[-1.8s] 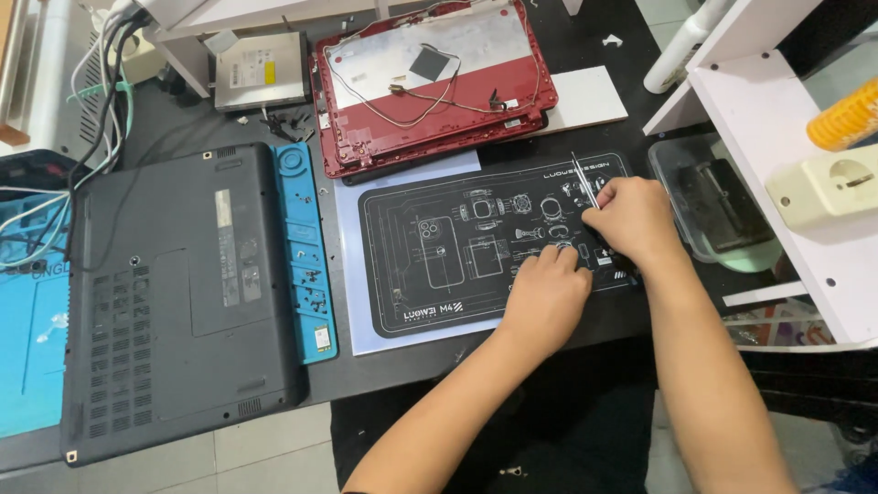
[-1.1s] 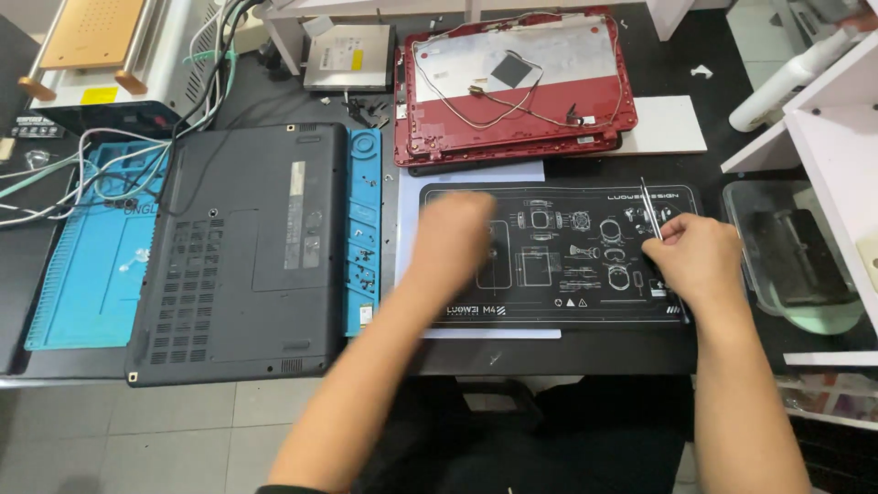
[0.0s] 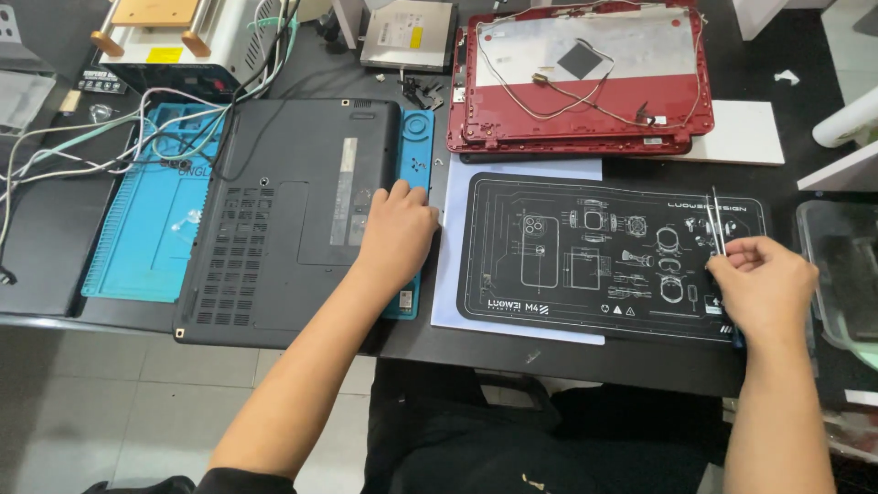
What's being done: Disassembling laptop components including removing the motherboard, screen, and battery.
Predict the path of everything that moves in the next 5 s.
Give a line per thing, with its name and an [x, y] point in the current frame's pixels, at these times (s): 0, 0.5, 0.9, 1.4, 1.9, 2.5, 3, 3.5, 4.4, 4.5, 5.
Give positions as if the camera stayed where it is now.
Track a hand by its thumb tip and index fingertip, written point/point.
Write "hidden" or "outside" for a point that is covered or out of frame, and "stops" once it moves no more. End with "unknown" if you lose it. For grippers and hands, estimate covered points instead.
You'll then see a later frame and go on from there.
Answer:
metal tweezers: [716, 225] [718, 227] [714, 227] [716, 226] [715, 223] [717, 223] [714, 215] [783, 160] [790, 166] stops
left hand: [426, 224]/[425, 226] [415, 180]/[416, 183] [436, 213]/[438, 209] [417, 192]/[431, 192] [436, 186]/[432, 188] [437, 180]/[434, 175] [410, 159]/[407, 161] [427, 178]/[426, 180] [548, 340]/[551, 322] stops
right hand: [717, 259]/[729, 255] [719, 261]/[728, 258] [718, 261]/[729, 256] [718, 259]/[730, 254] [719, 257]/[730, 251] [720, 256]/[731, 250] [725, 250]/[735, 251] [789, 189]/[792, 193] [773, 226]/[795, 210] [784, 224]/[790, 214] [793, 230]/[813, 219]

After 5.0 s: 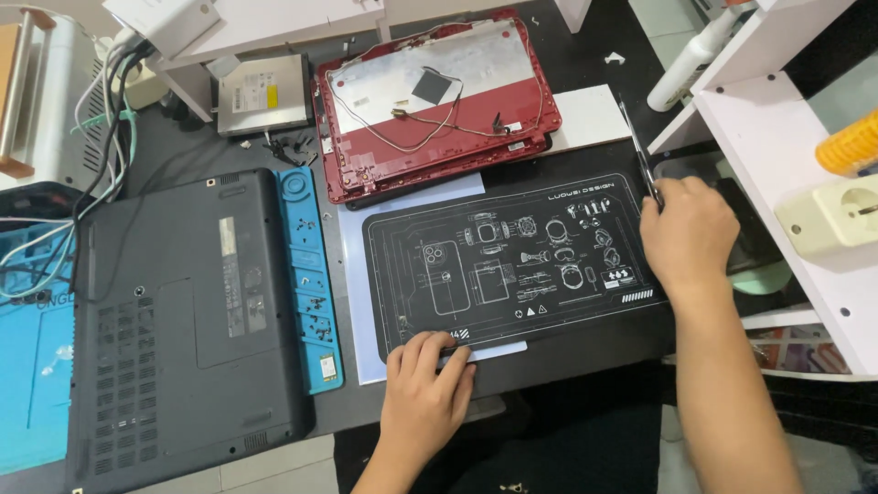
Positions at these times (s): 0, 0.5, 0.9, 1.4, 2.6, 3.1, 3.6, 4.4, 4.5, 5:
black printed repair mat: [505, 265] [505, 265] [509, 285] [503, 297] outside stops
left hand: [472, 370]/[466, 352] [472, 380]/[465, 359] [460, 384]/[438, 331] [446, 390]/[435, 348] [721, 384]/[717, 333] outside outside outside outside outside
right hand: [647, 201]/[659, 188] [630, 250]/[648, 231] [543, 365]/[559, 304] [541, 371]/[555, 316] outside unknown

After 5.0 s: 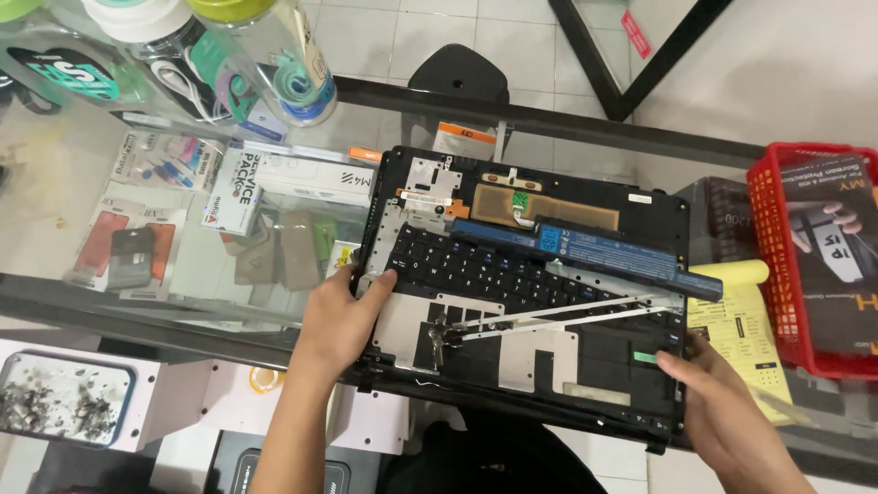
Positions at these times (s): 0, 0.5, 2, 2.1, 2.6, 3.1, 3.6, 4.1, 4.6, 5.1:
blue and black laptop battery: [584, 257] [579, 290] [568, 328] [566, 327] [482, 327] [308, 490] outside outside outside outside
pair of metal hinge brackets: [535, 321] [533, 345] [534, 392] [531, 395] [492, 426] outside outside outside outside outside
black laptop keyboard: [514, 281] [510, 308] [502, 354] [498, 359] [429, 396] outside outside outside outside outside
black and silver cover panel: [521, 353] [514, 375] [502, 434] [501, 438] [459, 493] outside outside outside outside outside
laptop palmrest with metal plate: [530, 272] [526, 298] [512, 340] [511, 344] [426, 373] outside outside outside outside outside
black laptop bottom chassis: [524, 298] [520, 322] [507, 364] [506, 367] [437, 394] outside outside outside outside outside
left hand: [388, 273]/[354, 268] [389, 272]/[357, 283] [363, 366]/[343, 345] [355, 378]/[334, 353] outside outside outside outside outside outside
right hand: [663, 358]/[670, 333] [633, 398]/[638, 352] [625, 430]/[629, 387] [626, 430]/[631, 386] [583, 397]/[573, 355] [441, 479]/[416, 423] outside outside outside outside

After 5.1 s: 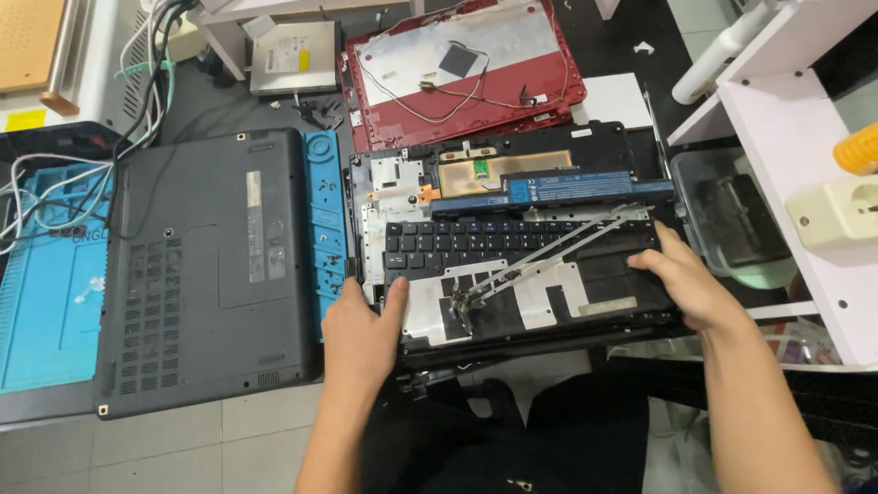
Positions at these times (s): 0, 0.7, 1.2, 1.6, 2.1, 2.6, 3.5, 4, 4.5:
blue and black laptop battery: [551, 192] [560, 201] [539, 193] [536, 182] [407, 246] [191, 280] [192, 299] stops
pair of metal hinge brackets: [535, 263] [540, 268] [540, 268] [540, 268] [540, 268] [540, 268] [522, 274] [531, 260] [497, 251]
left hand: [403, 281]/[368, 298] [400, 292]/[358, 286] [451, 351]/[428, 313] [422, 335]/[397, 301] [387, 293]/[344, 227] [214, 322]/[152, 318] [461, 324]/[440, 283] [500, 282]/[496, 258] [469, 271]/[476, 258]
right hand: [639, 259]/[627, 227] [652, 268]/[674, 232] [549, 224]/[536, 173] [559, 213]/[547, 164] [416, 269]/[372, 222] [494, 272]/[497, 225] [538, 279]/[539, 264] [546, 267]/[551, 256] [501, 263]/[506, 244]

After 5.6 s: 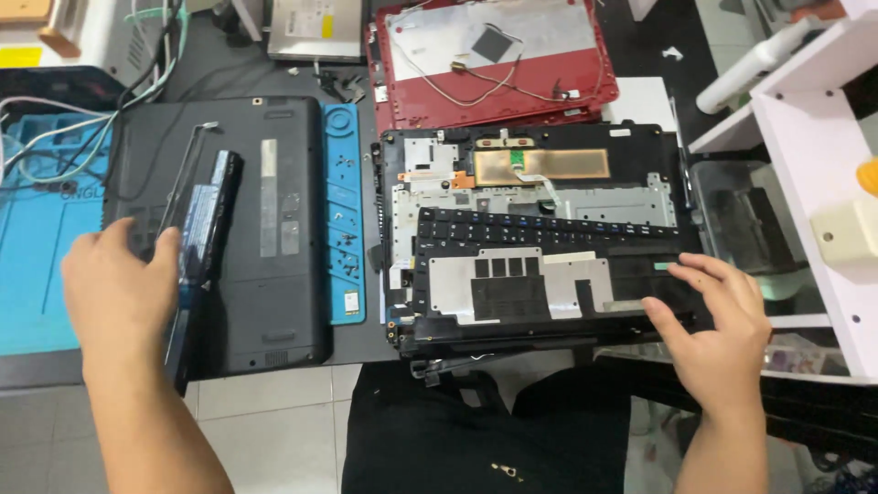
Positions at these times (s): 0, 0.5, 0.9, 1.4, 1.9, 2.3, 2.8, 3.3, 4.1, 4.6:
pair of metal hinge brackets: [176, 192] [156, 218] stops
black laptop keyboard: [549, 233] [549, 232] [551, 228] [556, 242] [558, 247] [462, 204] [229, 247] [283, 232] [195, 236] [196, 242]
black and silver cover panel: [549, 285] [549, 282] [551, 276] [562, 288] [564, 293] [482, 262] [265, 262] [237, 233] [223, 243] [233, 240]
small blue circuit board: hidden hidden hidden hidden hidden hidden [491, 270] [491, 270] [373, 241] [233, 231]
left hand: [174, 239]/[135, 230] [459, 317]/[420, 254] [452, 297]/[431, 258] [458, 299]/[425, 236] [458, 299]/[446, 249] [347, 305]/[342, 257] [232, 348]/[196, 323] [218, 328]/[185, 318] [187, 376]/[164, 354] [236, 377]/[183, 358]
right hand: [652, 298]/[675, 274] [664, 286]/[698, 260] [663, 290]/[689, 264] [661, 288]/[690, 259] [682, 289]/[697, 259] [744, 276]/[729, 253] [726, 281]/[726, 259] [586, 308]/[615, 275] [369, 273]/[380, 250] [223, 287]/[236, 262]

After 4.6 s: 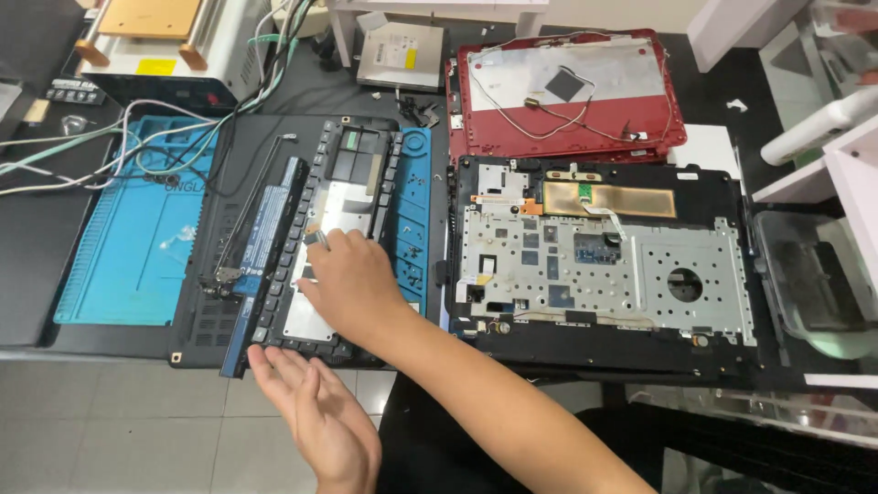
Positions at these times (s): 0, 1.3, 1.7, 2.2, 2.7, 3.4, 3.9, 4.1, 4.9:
laptop palmrest with metal plate: [597, 261] [596, 270] [593, 266] [358, 252] [254, 254] [249, 242] [264, 233] [268, 245] [269, 237]
small blue circuit board: [318, 237] [320, 265] [320, 265] hidden hidden hidden hidden hidden hidden
blue motherboard: hidden hidden hidden [579, 265] [579, 265] [568, 265] [592, 255] [592, 252] [467, 222]
left hand: [307, 370]/[257, 348] [467, 323]/[445, 273] [406, 339]/[407, 284] [260, 380]/[276, 349] [233, 371]/[243, 335] [264, 365]/[257, 330] [280, 367]/[300, 350] [280, 384]/[286, 358] [282, 417]/[229, 420]
right hand: [305, 286]/[319, 265] [733, 315]/[754, 296] [765, 302]/[770, 272] [511, 144]/[495, 143] [369, 133]/[379, 121] [639, 270]/[660, 270] [653, 251]/[658, 255] [667, 240]/[658, 227] [567, 221]/[557, 197]

